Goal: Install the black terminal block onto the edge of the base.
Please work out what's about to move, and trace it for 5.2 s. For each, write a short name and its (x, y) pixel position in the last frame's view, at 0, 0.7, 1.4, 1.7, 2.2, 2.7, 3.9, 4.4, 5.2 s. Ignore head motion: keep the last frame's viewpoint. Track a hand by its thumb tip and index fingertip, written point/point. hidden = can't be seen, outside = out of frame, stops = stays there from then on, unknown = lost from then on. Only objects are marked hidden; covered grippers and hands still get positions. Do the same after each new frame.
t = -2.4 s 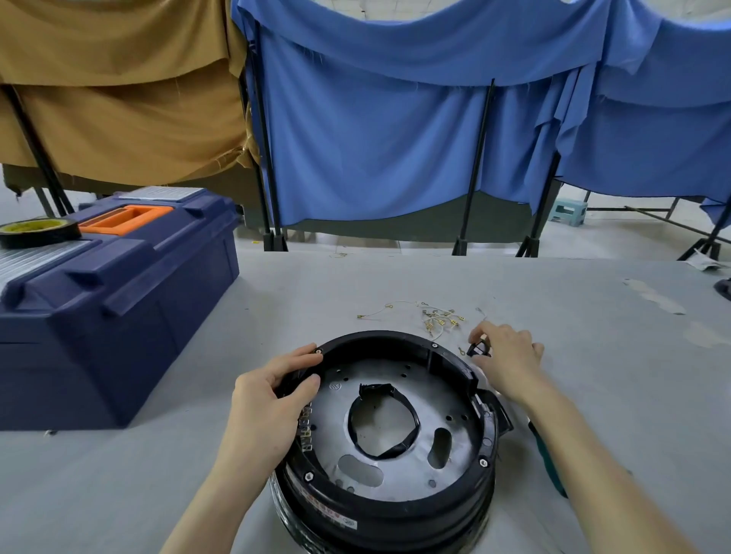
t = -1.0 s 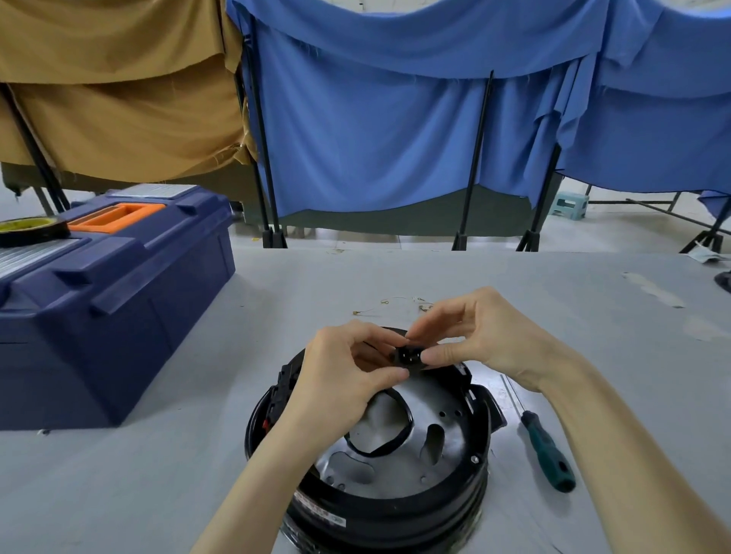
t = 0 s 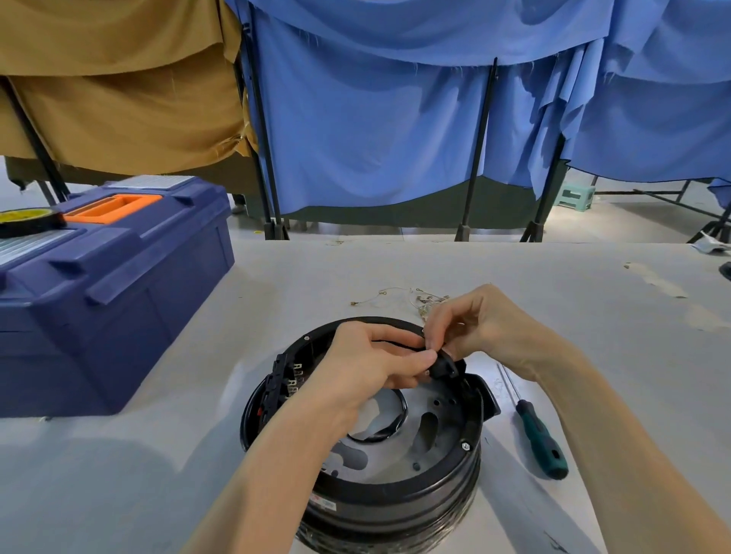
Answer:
black terminal block: (443, 366) (461, 371) (465, 374) (465, 373) (464, 373) (464, 377) (461, 382) stops
left hand: (436, 360)/(426, 345) (468, 365)/(456, 361) (471, 370)/(458, 367) (472, 368)/(459, 368) (468, 363)/(457, 366) (467, 365)/(458, 369) (458, 369)/(447, 376) (458, 372)/(446, 377) (460, 372)/(445, 383)
right hand: (445, 360)/(435, 352) (457, 342)/(450, 342) (454, 347)/(456, 360) (454, 350)/(456, 360) (453, 348)/(453, 358) (456, 356)/(447, 354) (465, 385)/(429, 342) (468, 384)/(433, 347) (459, 378)/(446, 361)

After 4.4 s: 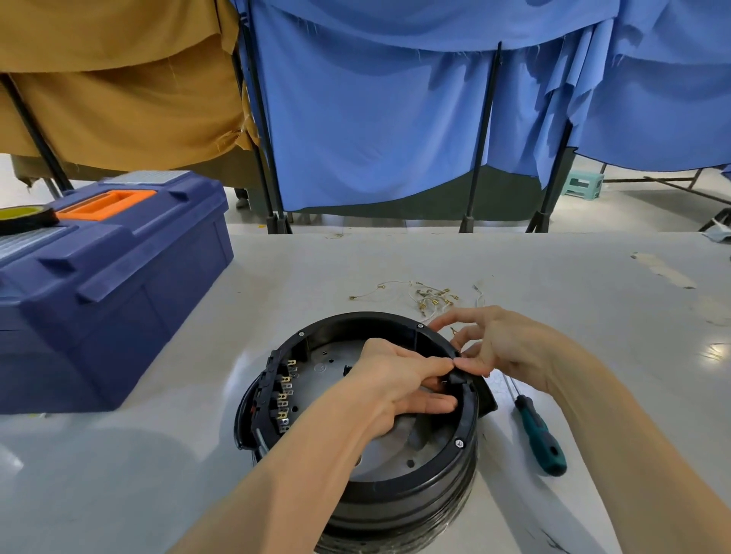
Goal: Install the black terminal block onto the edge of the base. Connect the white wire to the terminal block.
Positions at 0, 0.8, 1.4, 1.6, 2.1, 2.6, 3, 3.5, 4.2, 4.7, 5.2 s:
round black appliance base: (362, 420) (363, 420) (369, 403) (369, 398) (370, 394) (369, 395) (369, 395) (369, 395) (369, 395) (369, 395) (369, 402)
white wire with ring terminal: hidden hidden hidden hidden hidden (432, 297) (395, 306) (393, 302) (401, 300) (412, 354) (409, 365)
left hand: (454, 366)/(442, 371) (455, 367)/(440, 378) (318, 337)/(333, 328) (319, 333)/(335, 325) (325, 331)/(336, 321) (356, 292)/(347, 255) (387, 304)/(394, 314) (390, 303)/(400, 305) (394, 304)/(401, 297) (427, 352)/(434, 359) (430, 364)/(433, 374)
right hand: (464, 378)/(428, 341) (454, 373)/(442, 355) (489, 320)/(488, 327) (478, 325)/(486, 330) (500, 326)/(498, 321) (432, 294)/(435, 299) (403, 305)/(405, 311) (416, 303)/(408, 303) (417, 301)/(408, 308) (432, 303)/(426, 308) (422, 313)/(407, 324)

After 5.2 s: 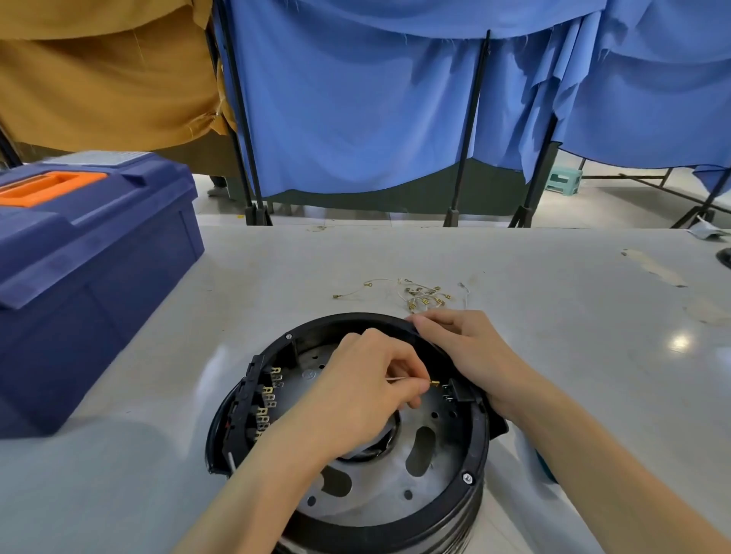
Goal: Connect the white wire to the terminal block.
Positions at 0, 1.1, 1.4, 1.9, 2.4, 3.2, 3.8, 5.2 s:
white wire with ring terminal: (402, 379) (434, 390) (441, 392) (433, 394) (420, 392) stops
white wire with ring terminal: (465, 295) (465, 295) (465, 295) (465, 295) (465, 295) (459, 297) (467, 303) (412, 292)
left hand: (426, 378)/(430, 390) (427, 381)/(428, 393) (430, 381)/(427, 393) (436, 380)/(437, 388) (382, 400)/(412, 362) (372, 368)/(380, 358) (353, 343)/(376, 337) (378, 308)/(384, 296)
right hand: (416, 318)/(399, 331) (414, 317)/(398, 331) (414, 316)/(398, 328) (415, 316)/(397, 326) (419, 315)/(411, 344) (473, 318)/(476, 330) (483, 332)/(489, 328) (389, 308)/(381, 319)

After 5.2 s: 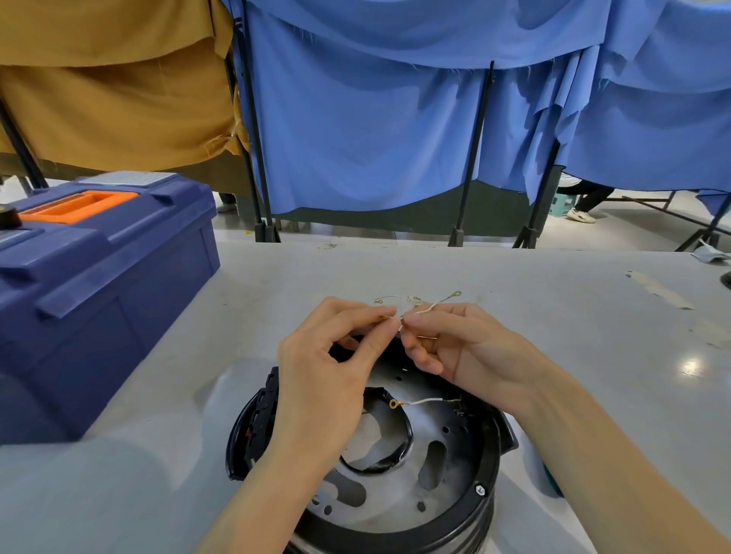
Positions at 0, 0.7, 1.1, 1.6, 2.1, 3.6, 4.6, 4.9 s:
white wire with ring terminal: (427, 308) (430, 418) (439, 417) (449, 410) (453, 408) (421, 375) (441, 411) (447, 409)
left hand: (395, 323)/(401, 312) (442, 413)/(443, 430) (447, 408)/(446, 412) (444, 404)/(448, 410) (449, 402)/(445, 399) (400, 370)/(410, 383) (436, 405)/(433, 421) (443, 392)/(443, 385)
right hand: (404, 324)/(397, 334) (418, 334)/(413, 339) (410, 335)/(406, 337) (411, 337)/(410, 337) (412, 335)/(411, 335) (430, 373)/(433, 374) (416, 331)/(413, 330) (408, 344)/(402, 337)

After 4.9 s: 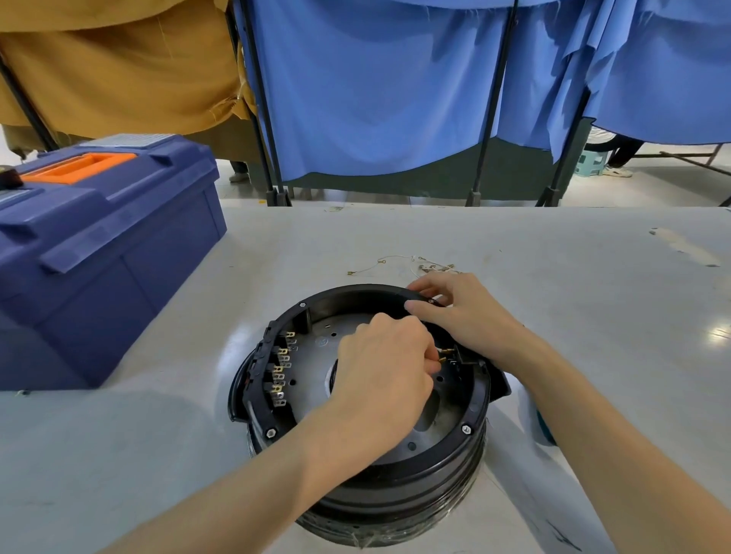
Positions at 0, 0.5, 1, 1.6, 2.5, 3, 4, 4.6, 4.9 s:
white wire with ring terminal: (440, 360) (446, 361) (443, 361) (442, 358) (439, 360) (438, 361) (433, 363) (403, 361) (406, 365)
left hand: (437, 344)/(439, 339) (418, 354)/(434, 343) (415, 352)/(429, 337) (417, 347)/(425, 333) (429, 351)/(433, 341) (448, 358)/(429, 333) (431, 367)/(429, 374) (398, 354)/(394, 342) (409, 367)/(404, 369)

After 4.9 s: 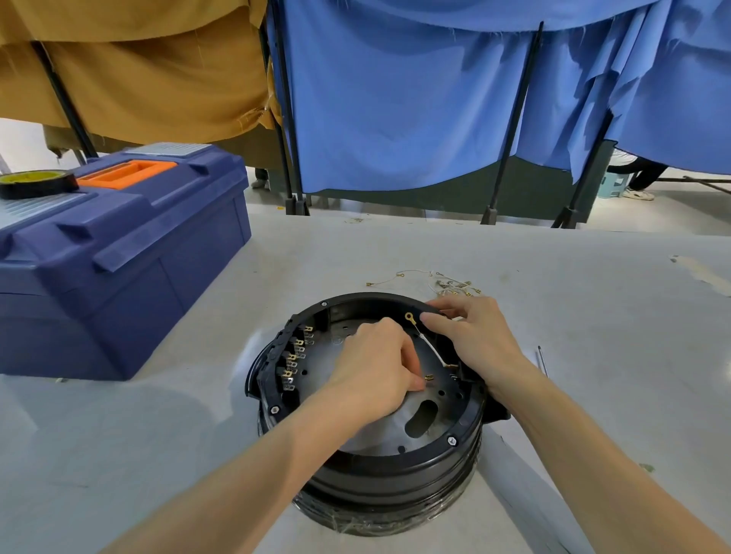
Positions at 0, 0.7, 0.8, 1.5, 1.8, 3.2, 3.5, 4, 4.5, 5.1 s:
round black appliance base: (371, 400) (370, 389) (370, 389) (370, 389) (370, 389) (354, 385) stops
white wire with ring terminal: (424, 378) (415, 345) (414, 344) (360, 306) (366, 319) (376, 349) (377, 347) (377, 349) (419, 378) (422, 379)
left hand: (426, 380)/(422, 382) (410, 339)/(414, 344) (409, 336)/(413, 339) (407, 318)/(408, 334) (411, 331)/(410, 343) (420, 367)/(415, 375) (419, 369)/(413, 378) (418, 370)/(406, 371) (421, 375)/(402, 370) (421, 375)/(416, 383)
right hand: (425, 313)/(415, 310) (419, 339)/(426, 346) (416, 342)/(423, 349) (410, 323)/(412, 340) (414, 308)/(421, 329) (423, 323)/(421, 300) stops

